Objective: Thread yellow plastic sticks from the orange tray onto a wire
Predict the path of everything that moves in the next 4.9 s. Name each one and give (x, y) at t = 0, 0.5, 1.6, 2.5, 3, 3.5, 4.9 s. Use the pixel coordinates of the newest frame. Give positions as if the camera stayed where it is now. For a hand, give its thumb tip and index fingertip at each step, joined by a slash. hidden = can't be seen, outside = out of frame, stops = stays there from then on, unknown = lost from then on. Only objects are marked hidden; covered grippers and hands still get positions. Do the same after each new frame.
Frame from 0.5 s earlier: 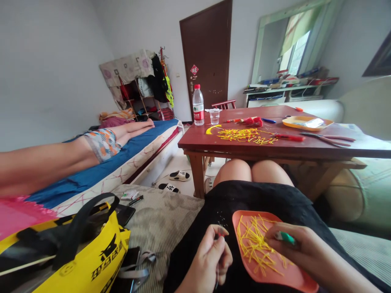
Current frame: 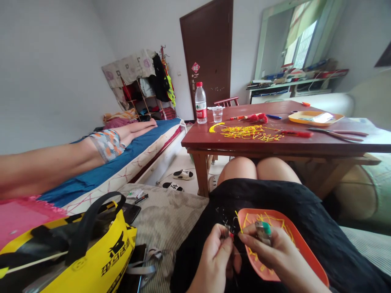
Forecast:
green-topped lighter: (263, 232) (269, 250) (261, 242) (264, 234) (265, 235) (266, 233) (264, 248)
small dark tool with wire: (230, 233) (227, 234) (229, 239) (232, 232) (232, 232) (233, 232) (223, 225)
yellow plastic stick: (239, 225) (242, 238) (238, 228) (241, 233) (242, 233) (242, 234) (238, 240)
left hand: (234, 233)/(234, 243) (229, 234)/(226, 239) (238, 242)/(238, 249) (235, 238)/(230, 249) (238, 241)/(232, 250) (237, 241)/(232, 248) (228, 228)/(223, 236)
right hand: (238, 235)/(242, 247) (247, 252)/(257, 271) (238, 244)/(245, 255) (243, 234)/(241, 245) (244, 236)/(242, 244) (244, 233)/(245, 245) (243, 253)/(255, 266)

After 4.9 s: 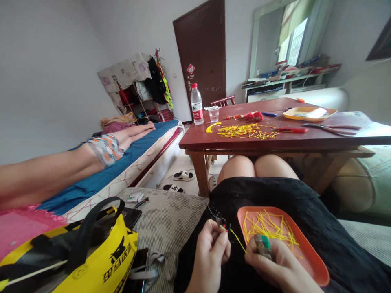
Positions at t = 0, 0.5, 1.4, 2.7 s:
small dark tool with wire: (222, 225) (224, 230) (223, 233) (235, 238)
yellow plastic stick: (238, 239) (238, 236) (240, 240) (246, 252)
left hand: (227, 228)/(223, 237) (228, 232)/(225, 240) (231, 234)/(229, 244) (237, 242)/(239, 253)
right hand: (243, 252)/(255, 265) (243, 245)/(253, 261) (245, 252)/(256, 262) (238, 248)/(246, 256)

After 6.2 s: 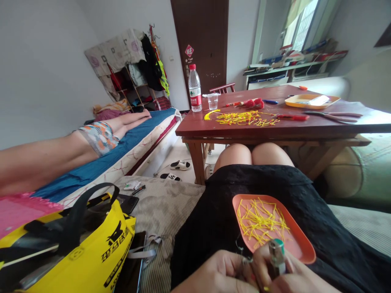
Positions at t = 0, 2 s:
small dark tool with wire: (246, 262) (231, 224)
left hand: outside (240, 231)/(235, 250)

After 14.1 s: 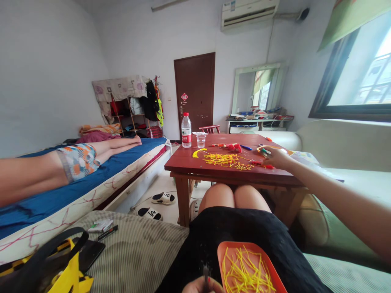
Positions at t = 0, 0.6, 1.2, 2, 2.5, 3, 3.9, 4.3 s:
green-topped lighter: (264, 151) (278, 172) (265, 252) outside (271, 272) (249, 259) (253, 273) (255, 282)
small dark tool with wire: hidden hidden (214, 233) (215, 288) (208, 264) (206, 275) (216, 275) (215, 276)
right hand: (259, 155)/(259, 154) (266, 180)/(248, 170) (270, 281)/(230, 237) (228, 291)/(229, 241) (253, 269)/(250, 268) (251, 272)/(255, 278) (234, 276)/(235, 290) (232, 280)/(232, 292)

